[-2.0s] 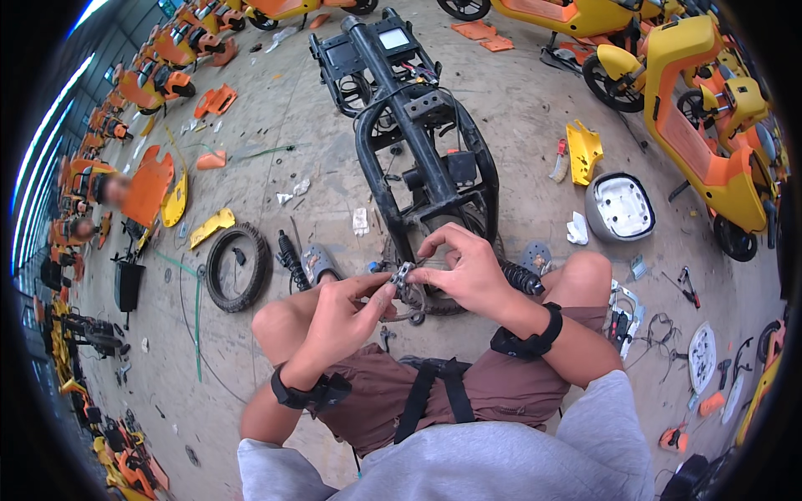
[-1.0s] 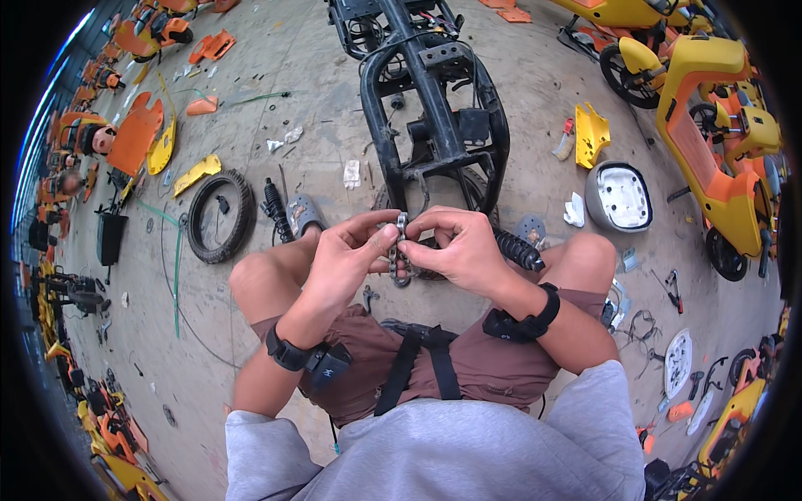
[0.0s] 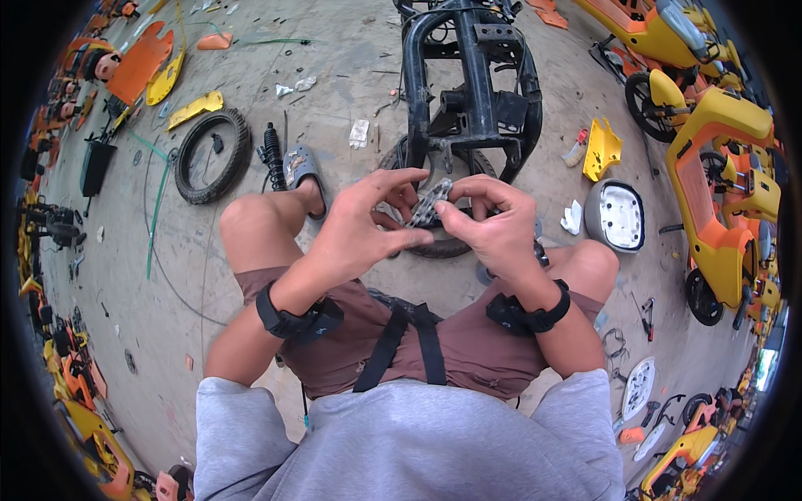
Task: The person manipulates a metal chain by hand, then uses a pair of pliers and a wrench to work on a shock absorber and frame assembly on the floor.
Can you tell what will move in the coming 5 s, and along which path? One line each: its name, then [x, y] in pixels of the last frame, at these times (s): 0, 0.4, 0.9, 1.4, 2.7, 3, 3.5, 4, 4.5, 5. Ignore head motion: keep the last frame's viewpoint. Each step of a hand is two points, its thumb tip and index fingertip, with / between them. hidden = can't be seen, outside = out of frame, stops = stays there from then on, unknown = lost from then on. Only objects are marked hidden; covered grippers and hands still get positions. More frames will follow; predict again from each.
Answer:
metal roller chain: [430, 204] [440, 194] [427, 207] [430, 214] [419, 193] [416, 190] [427, 183] [417, 180] [395, 172] [318, 151]
left hand: [422, 228]/[420, 177] [413, 233]/[411, 226] [416, 204]/[416, 197] [428, 160]/[416, 149] [395, 210]/[388, 166] [397, 230]/[390, 184] [406, 215]/[401, 183] [402, 197]/[405, 186] [393, 181]/[404, 157] [199, 115]/[225, 106]
right hand: [443, 208]/[449, 199] [464, 190]/[469, 182] [454, 221]/[461, 203] [429, 246]/[434, 230] [456, 188]/[452, 174] [450, 169]/[440, 169] [485, 162]/[470, 164] [461, 187]/[445, 186] [398, 225]/[397, 187] [416, 212]/[426, 216]

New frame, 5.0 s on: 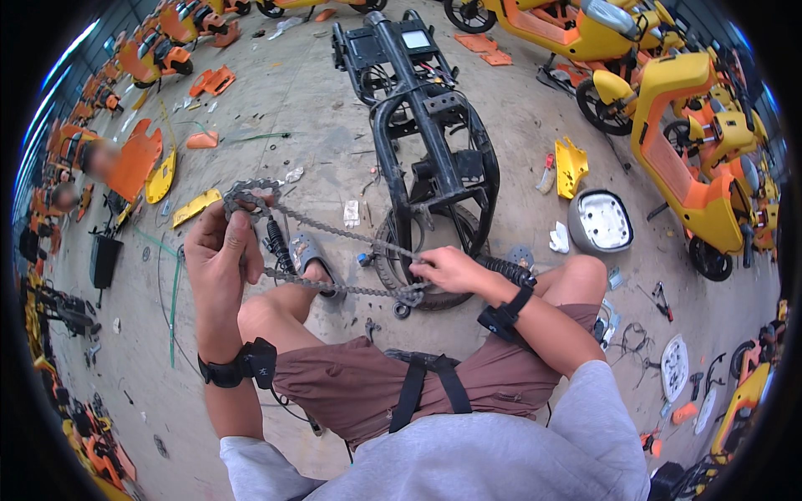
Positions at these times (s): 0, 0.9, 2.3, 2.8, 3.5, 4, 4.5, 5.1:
metal roller chain: [326, 232] [403, 233] [385, 256] [390, 286] [389, 262] [377, 253] [404, 245] [417, 239]
left hand: [238, 212]/[253, 205] [349, 281]/[362, 279] [373, 267]/[369, 264] [384, 291]/[391, 298] [356, 263]/[355, 255] [320, 262]/[317, 247] [321, 266]/[314, 255] [304, 266]/[301, 264]
right hand: [414, 269]/[424, 271] [445, 141]/[455, 167] [392, 268]/[389, 266] [400, 269]/[400, 274] [426, 266]/[423, 275] [436, 256]/[436, 257] [480, 237]/[483, 226] [505, 224]/[510, 212]

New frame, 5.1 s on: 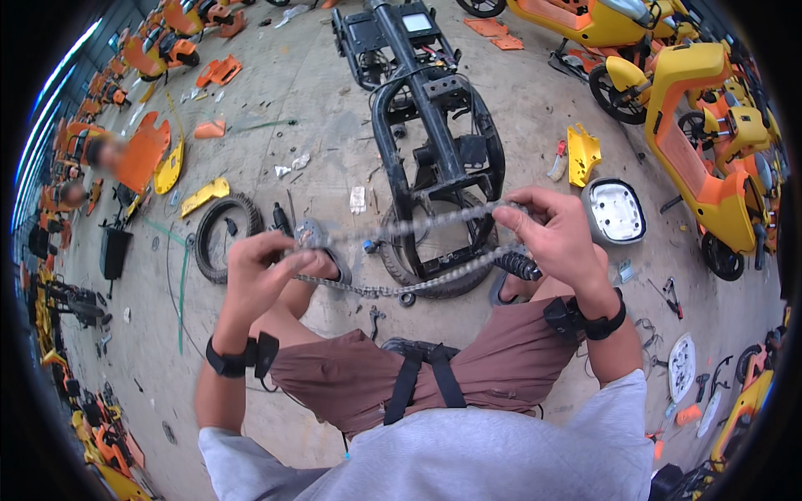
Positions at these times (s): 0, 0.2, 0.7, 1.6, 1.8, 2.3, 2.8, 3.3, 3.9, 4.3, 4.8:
metal roller chain: [407, 230] [415, 227] [446, 226] [431, 189] [433, 215] [413, 197] [417, 147] [428, 76] [466, 123] [443, 138] [439, 141]
left hand: [296, 258]/[293, 256] [301, 263]/[301, 262] [356, 255]/[351, 239] [329, 205]/[330, 207] [331, 231]/[333, 236] [331, 209]/[331, 208] [318, 160]/[320, 151] [298, 91]/[305, 90] [378, 129]/[381, 137] [398, 143]/[397, 148] [389, 159]/[378, 154]
right hand: [502, 215]/[508, 203] [517, 214]/[526, 201] [519, 177]/[517, 172] [509, 203]/[510, 190] [505, 208]/[506, 192] [491, 200]/[496, 189] [512, 150]/[517, 139] [529, 87]/[529, 81] [522, 123]/[523, 119] [495, 131]/[502, 129] [504, 135]/[505, 134]

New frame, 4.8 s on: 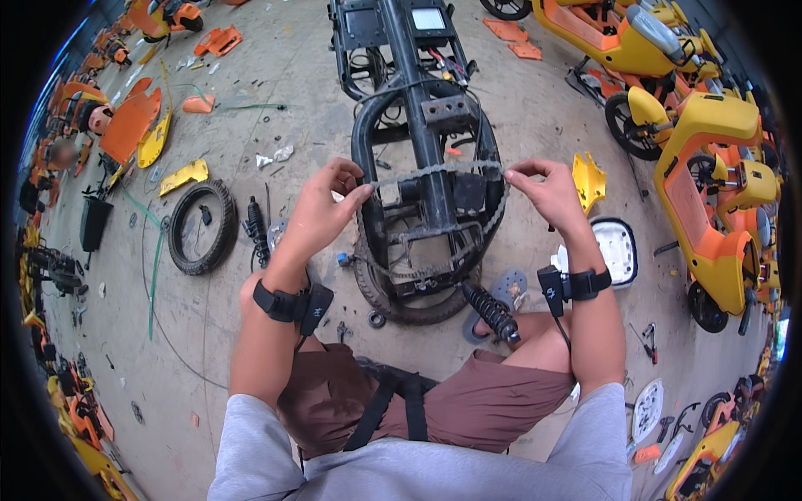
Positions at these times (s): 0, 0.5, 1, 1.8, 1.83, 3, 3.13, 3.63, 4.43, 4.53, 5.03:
metal roller chain: [432, 173] [446, 176] [429, 161] [436, 172] [436, 171] [442, 271] [446, 302] [684, 305] hidden hidden hidden
black metal kickstand with bracket: [270, 455] [270, 455] [270, 455] [270, 455] [270, 455] [270, 455] [270, 455] [268, 406] [269, 374] [273, 378] [280, 383]
left hand: [369, 188]/[358, 178] [367, 215]/[346, 216] [345, 194]/[338, 195] [357, 200]/[344, 202] [357, 199]/[343, 201] [435, 253]/[440, 243] [447, 300]/[457, 283] [259, 307]/[264, 284] [266, 370]/[262, 366] [273, 385]/[264, 383] [282, 404]/[276, 405]
right hand: [510, 176]/[512, 172] [504, 191]/[509, 189] [483, 180]/[488, 178] [496, 185]/[501, 179] [496, 185]/[502, 179] [443, 297]/[434, 262] [433, 320]/[436, 290] [747, 364]/[752, 319] [570, 359]/[577, 359] [563, 344]/[570, 344] [606, 326]/[610, 322]

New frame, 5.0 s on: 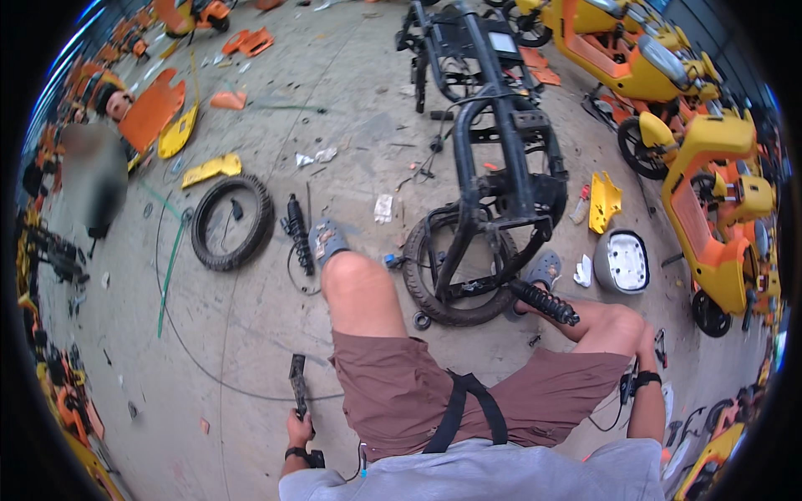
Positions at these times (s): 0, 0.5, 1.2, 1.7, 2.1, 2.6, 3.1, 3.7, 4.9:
black metal kickstand with bracket: [299, 395] [255, 375] [545, 223] [542, 241] [611, 301] [611, 260] [598, 196] [567, 228] [519, 222]
left hand: [305, 417]/[298, 417] [258, 397]/[265, 401] [501, 294]/[490, 260] [443, 211]/[471, 226] [521, 334]/[519, 289] [540, 298]/[531, 253] [544, 214]/[526, 212] [533, 233]/[518, 198] [527, 237]/[526, 237]
right hand: [626, 323]/[628, 320] [675, 315]/[665, 311] [504, 255]/[488, 248] [539, 265]/[542, 239] [591, 270]/[601, 245] [598, 247]/[604, 221] [602, 213]/[605, 196] [573, 258]/[584, 244] [566, 272]/[564, 241]

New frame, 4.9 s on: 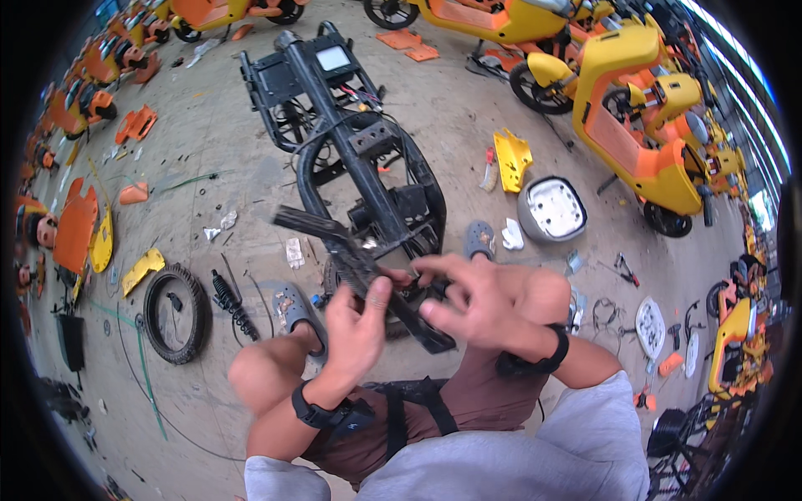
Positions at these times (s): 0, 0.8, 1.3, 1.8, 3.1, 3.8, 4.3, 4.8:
black metal kickstand with bracket: [363, 273] [349, 274] [328, 316] [353, 293] hidden hidden hidden hidden
red and black hand tool: hidden [562, 321] [562, 321] [562, 321] [558, 318] [602, 352] [624, 338] [624, 338]
left hand: [383, 279]/[390, 272] [370, 274]/[366, 282] [336, 281]/[340, 283] [360, 283]/[363, 301] [295, 343]/[288, 334] [297, 344]/[291, 335] [463, 234]/[457, 227] [451, 231]/[449, 224]
right hand: [434, 301]/[429, 264] [536, 361]/[537, 355] [485, 398]/[481, 393] [498, 410]/[497, 406] [543, 327]/[552, 329] [595, 355]/[588, 355] [621, 343]/[625, 346] [619, 346]/[623, 345]

